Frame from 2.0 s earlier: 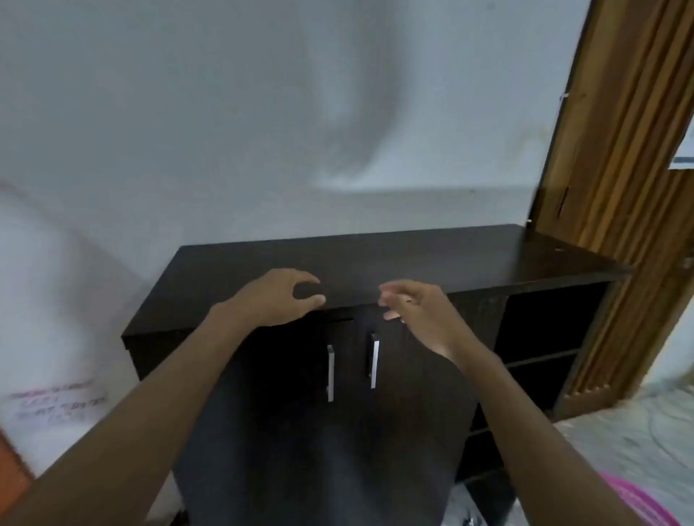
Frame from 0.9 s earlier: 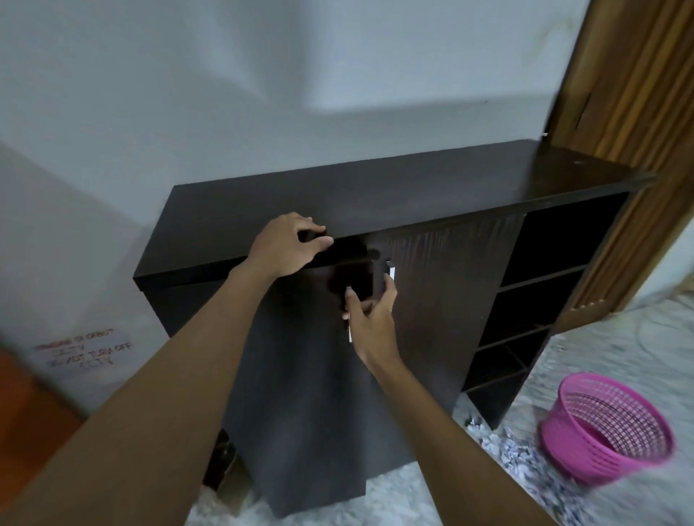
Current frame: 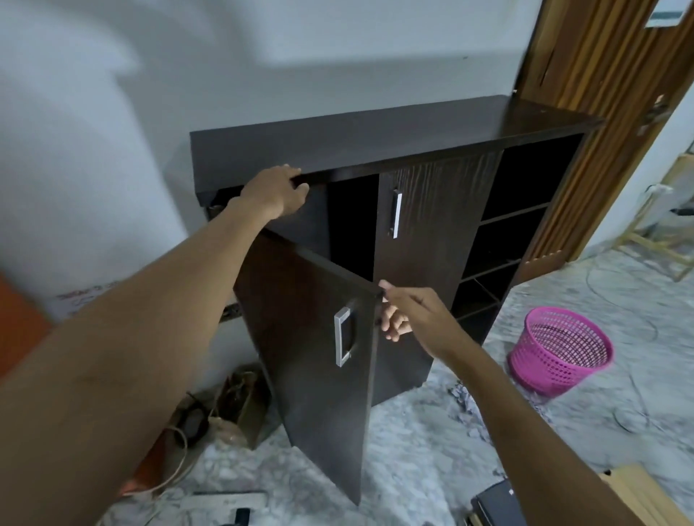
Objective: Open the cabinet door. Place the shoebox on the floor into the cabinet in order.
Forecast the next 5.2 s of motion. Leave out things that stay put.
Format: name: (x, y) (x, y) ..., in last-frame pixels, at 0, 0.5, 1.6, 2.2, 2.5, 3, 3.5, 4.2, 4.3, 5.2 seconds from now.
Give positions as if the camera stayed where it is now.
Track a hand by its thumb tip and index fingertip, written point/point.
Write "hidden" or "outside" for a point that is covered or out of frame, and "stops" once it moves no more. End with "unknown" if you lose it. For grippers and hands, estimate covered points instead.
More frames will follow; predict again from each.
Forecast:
dark left-hinged cabinet door: (312, 363) (247, 400) (255, 243) stops
dark right-hinged cabinet door: (425, 266) (425, 266) (419, 281) (429, 272) (432, 288) (484, 293) (501, 299) (507, 299) (505, 303) (459, 274)
left hand: (306, 182)/(296, 164) (262, 203)/(259, 174) (379, 163)/(378, 152) (387, 161)/(383, 150) (388, 159)/(384, 150) (396, 165)/(396, 152) (459, 172)/(452, 152) (464, 168)/(456, 142) (465, 170)/(455, 141) (560, 443)/(560, 447)
right hand: (381, 281)/(365, 308) (246, 309)/(239, 282) (401, 203)/(401, 197) (404, 194)/(404, 204) (428, 213)/(429, 223) (542, 205)/(518, 232) (601, 210)/(593, 188) (568, 221)/(606, 185) (570, 224)/(606, 187) (642, 515)/(629, 498)

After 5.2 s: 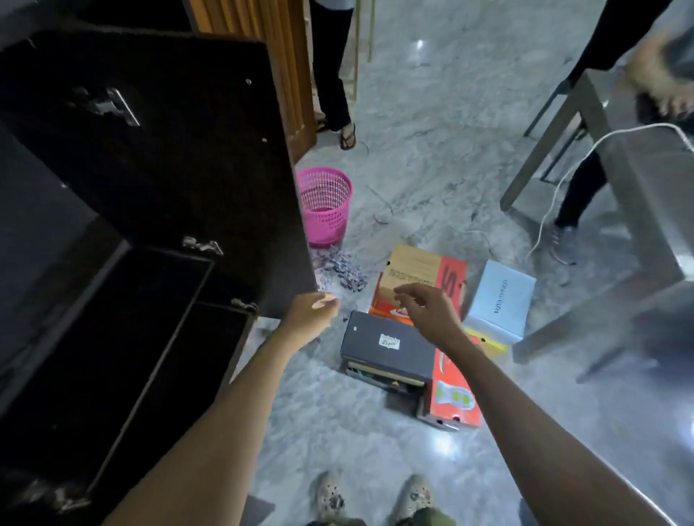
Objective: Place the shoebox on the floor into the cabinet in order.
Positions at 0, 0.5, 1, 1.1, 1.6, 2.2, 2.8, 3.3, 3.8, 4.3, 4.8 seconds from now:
black Onitsuka Tiger shoebox: (388, 346) (388, 346) (390, 353) (389, 356) (320, 365) (251, 399) (219, 421) (206, 418) (174, 412) (170, 414) (241, 403)
left hand: (338, 301)/(341, 303) (371, 358)/(354, 349) (352, 340)/(350, 341) (353, 344)/(348, 341) (272, 368)/(279, 374) (211, 423)/(209, 423) (196, 444)/(183, 450) (196, 437)/(183, 440) (153, 436)/(138, 432) (157, 435)/(130, 432) (201, 379)/(189, 374)
right hand: (401, 299)/(391, 296) (420, 360)/(428, 352) (412, 352)/(433, 342) (412, 356)/(429, 349) (340, 346)/(357, 329) (263, 375)/(262, 346) (232, 394)/(222, 366) (215, 389)/(213, 365) (191, 396)/(183, 374) (187, 388)/(181, 376) (224, 357)/(219, 351)

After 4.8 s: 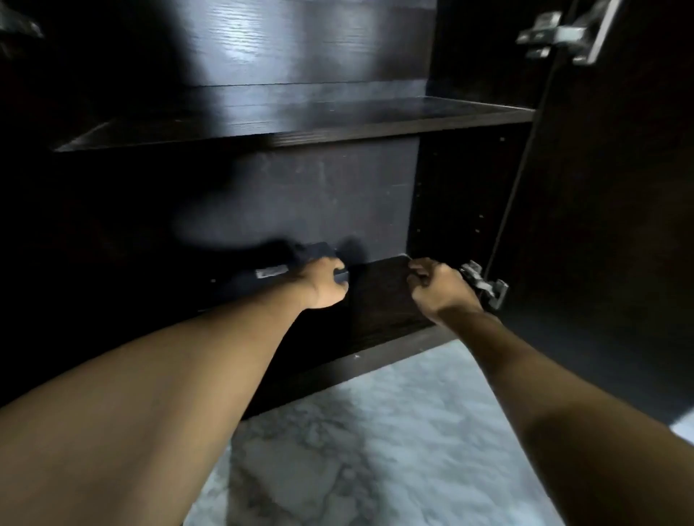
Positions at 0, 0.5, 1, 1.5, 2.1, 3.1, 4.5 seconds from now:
tan diamond-logo shoebox: outside outside outside outside outside (323, 286) (258, 244)
left hand: (347, 282)/(341, 267) (635, 420)/(628, 410) outside outside (693, 502)/(662, 476) (270, 271)/(249, 274) (237, 293)/(219, 266)
right hand: (410, 278)/(408, 269) outside outside outside outside (391, 306)/(405, 259) (299, 277)/(314, 248)

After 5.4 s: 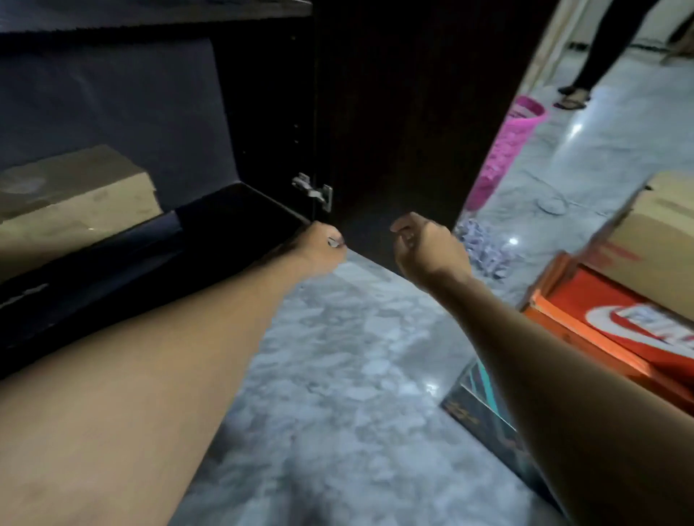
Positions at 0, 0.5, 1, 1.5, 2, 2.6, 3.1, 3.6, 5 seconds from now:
black patterned Foamies shoebox: (488, 418) (488, 418) (520, 415) (454, 386) (426, 370) (336, 251) (171, 165) (59, 174) outside
left hand: (343, 247)/(344, 251) (523, 371)/(503, 348) (507, 408)/(476, 357) (439, 391)/(409, 363) (407, 380)/(390, 366) (280, 241)/(260, 235) (24, 136)/outside outside (99, 173)/(90, 156)
right hand: (402, 233)/(392, 226) (576, 374)/(583, 365) (592, 442)/(661, 447) (510, 409)/(564, 386) (499, 399)/(538, 391) (395, 317)/(433, 260) (240, 182)/(266, 118) (140, 161)/(156, 120) (190, 146)/(192, 146)

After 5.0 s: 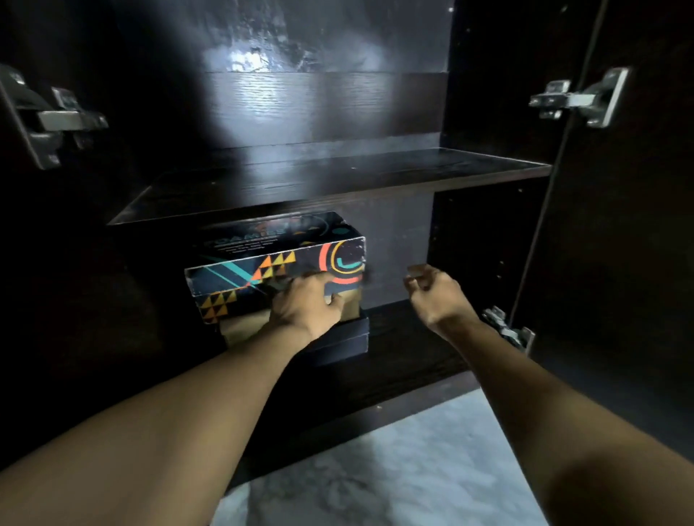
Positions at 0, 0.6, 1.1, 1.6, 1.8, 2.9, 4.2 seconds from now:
red GoWalk 4 shoebox: hidden hidden hidden hidden hidden (573, 435) (421, 317)
left hand: (338, 292)/(335, 276) outside unknown
right hand: (407, 278)/(406, 277) outside unknown

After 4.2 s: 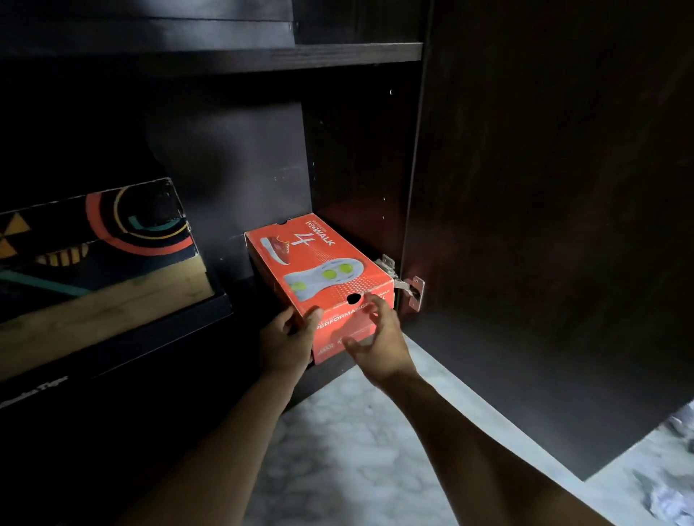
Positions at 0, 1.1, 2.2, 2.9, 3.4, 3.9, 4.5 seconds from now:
red GoWalk 4 shoebox: (317, 277) (331, 314) stops
white Skechers Arch Fit shoebox: hidden hidden hidden outside outside outside (379, 315)
left hand: (320, 309)/(316, 308) (502, 368)/(498, 361) unknown
right hand: (344, 342)/(363, 295) (571, 411)/(532, 395) unknown

